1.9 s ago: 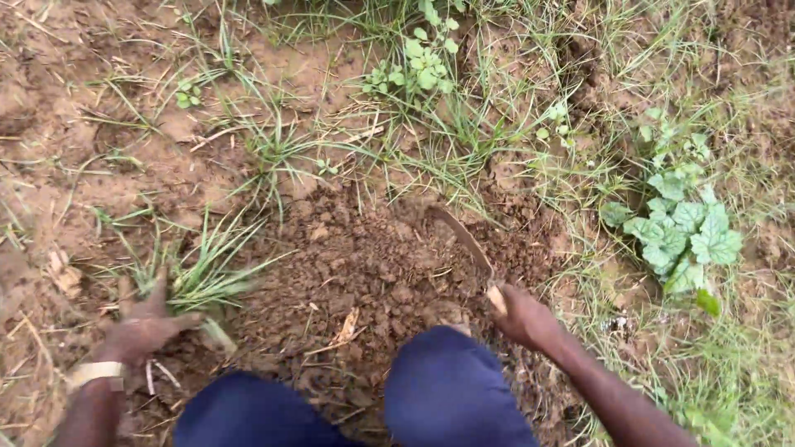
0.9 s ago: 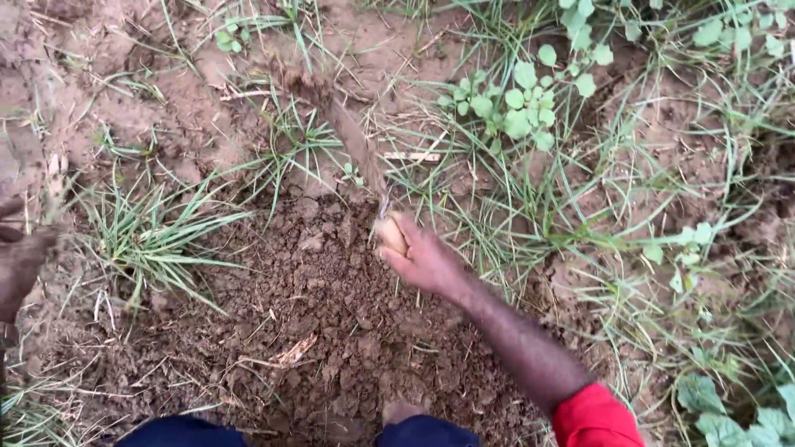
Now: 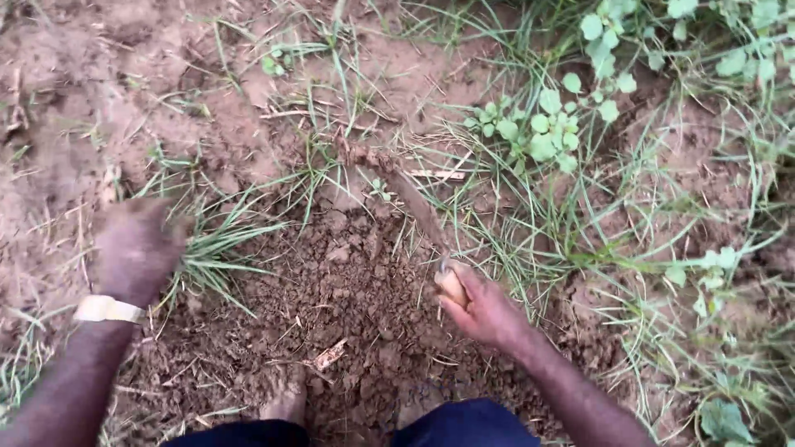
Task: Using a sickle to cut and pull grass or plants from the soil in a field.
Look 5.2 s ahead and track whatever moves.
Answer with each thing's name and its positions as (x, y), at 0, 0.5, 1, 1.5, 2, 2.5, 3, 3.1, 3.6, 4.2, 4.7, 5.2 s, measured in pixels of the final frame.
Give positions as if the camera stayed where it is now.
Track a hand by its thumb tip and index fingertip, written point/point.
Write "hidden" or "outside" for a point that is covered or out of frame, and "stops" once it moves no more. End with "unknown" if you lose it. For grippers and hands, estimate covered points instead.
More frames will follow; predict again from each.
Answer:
sickle with wooden handle: (426, 220) (449, 235) (317, 294) (244, 300) (233, 306) (273, 322) (237, 295) (237, 286) (280, 309) (221, 293) (222, 303) (234, 346)
large bunch of long grass: (199, 242) (118, 273) (54, 334) stops
small handful of green weeds: hidden hidden hidden hidden hidden hidden hidden hidden hidden (108, 209) (100, 210) (60, 225)
left hand: (193, 222)/(187, 196) (172, 275)/(176, 251) outside (127, 268)/(124, 268) (135, 264)/(131, 255) (62, 269)/(65, 270) (157, 237)/(152, 229) (160, 235)/(152, 227) (145, 288)/(152, 285) (118, 209)/(128, 201) (99, 220)/(103, 208) (56, 223)/(61, 216)
right hand: (442, 300)/(448, 258) (467, 328)/(483, 291) (365, 396)/(368, 341) (265, 381)/(281, 345) (247, 380)/(262, 347) (273, 411)/(288, 375) (235, 358)/(259, 326) (240, 346)/(262, 317) (265, 374)/(280, 340) (215, 347)/(243, 303) (216, 362)/(240, 323) (250, 420)/(263, 383)

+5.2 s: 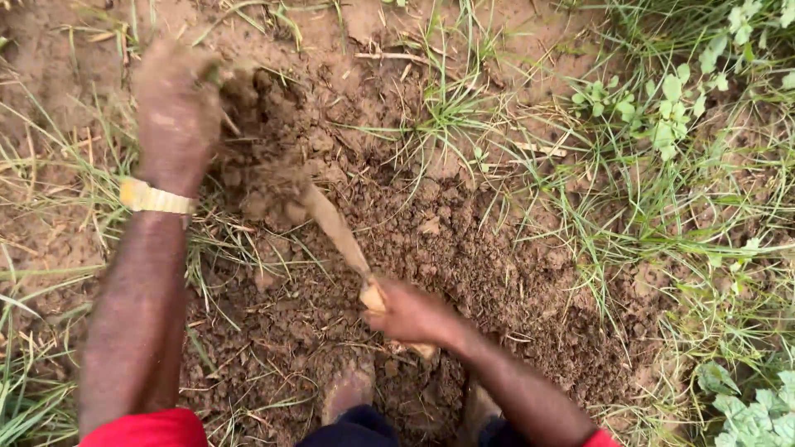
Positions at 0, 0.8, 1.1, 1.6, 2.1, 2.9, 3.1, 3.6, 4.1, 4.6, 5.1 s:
sickle with wooden handle: (348, 248) (379, 164) (355, 139) (456, 244) (515, 246) (495, 253) (487, 245) (463, 239) (492, 275) (502, 248) (478, 206)
small handful of green weeds: (209, 72) (307, 33) (293, 26) (321, 69) (423, 151) (395, 162) (423, 167) (428, 159) (429, 184) (442, 144) (447, 123)
left hand: (204, 70)/(213, 62) (302, 26)/(295, 31) (275, 38)/(286, 25) (337, 70)/(333, 75) (421, 163)/(427, 145) (407, 159)/(405, 159) (424, 162)/(424, 152) (415, 161)/(425, 154) (423, 190)/(427, 177) (441, 163)/(445, 148) (435, 139)/(441, 123)
right hand: (368, 321)/(370, 290) (365, 224)/(379, 197) (349, 202)/(364, 178) (515, 330)/(505, 299) (510, 318)/(512, 308) (499, 316)/(496, 303) (485, 294)/(487, 283) (463, 296)/(472, 263) (504, 342)/(498, 305) (495, 289)/(496, 271) (477, 252)/(483, 235)

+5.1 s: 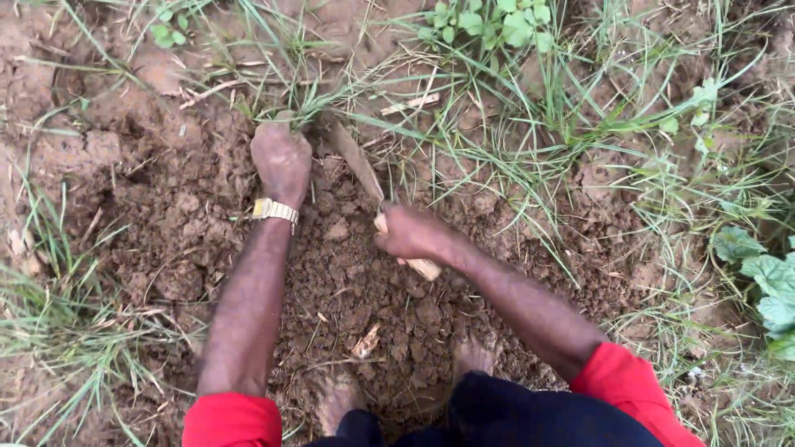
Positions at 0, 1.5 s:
left hand: (297, 135)/(294, 118) (265, 124)/(271, 120)
right hand: (382, 239)/(391, 216) (369, 247)/(380, 211)

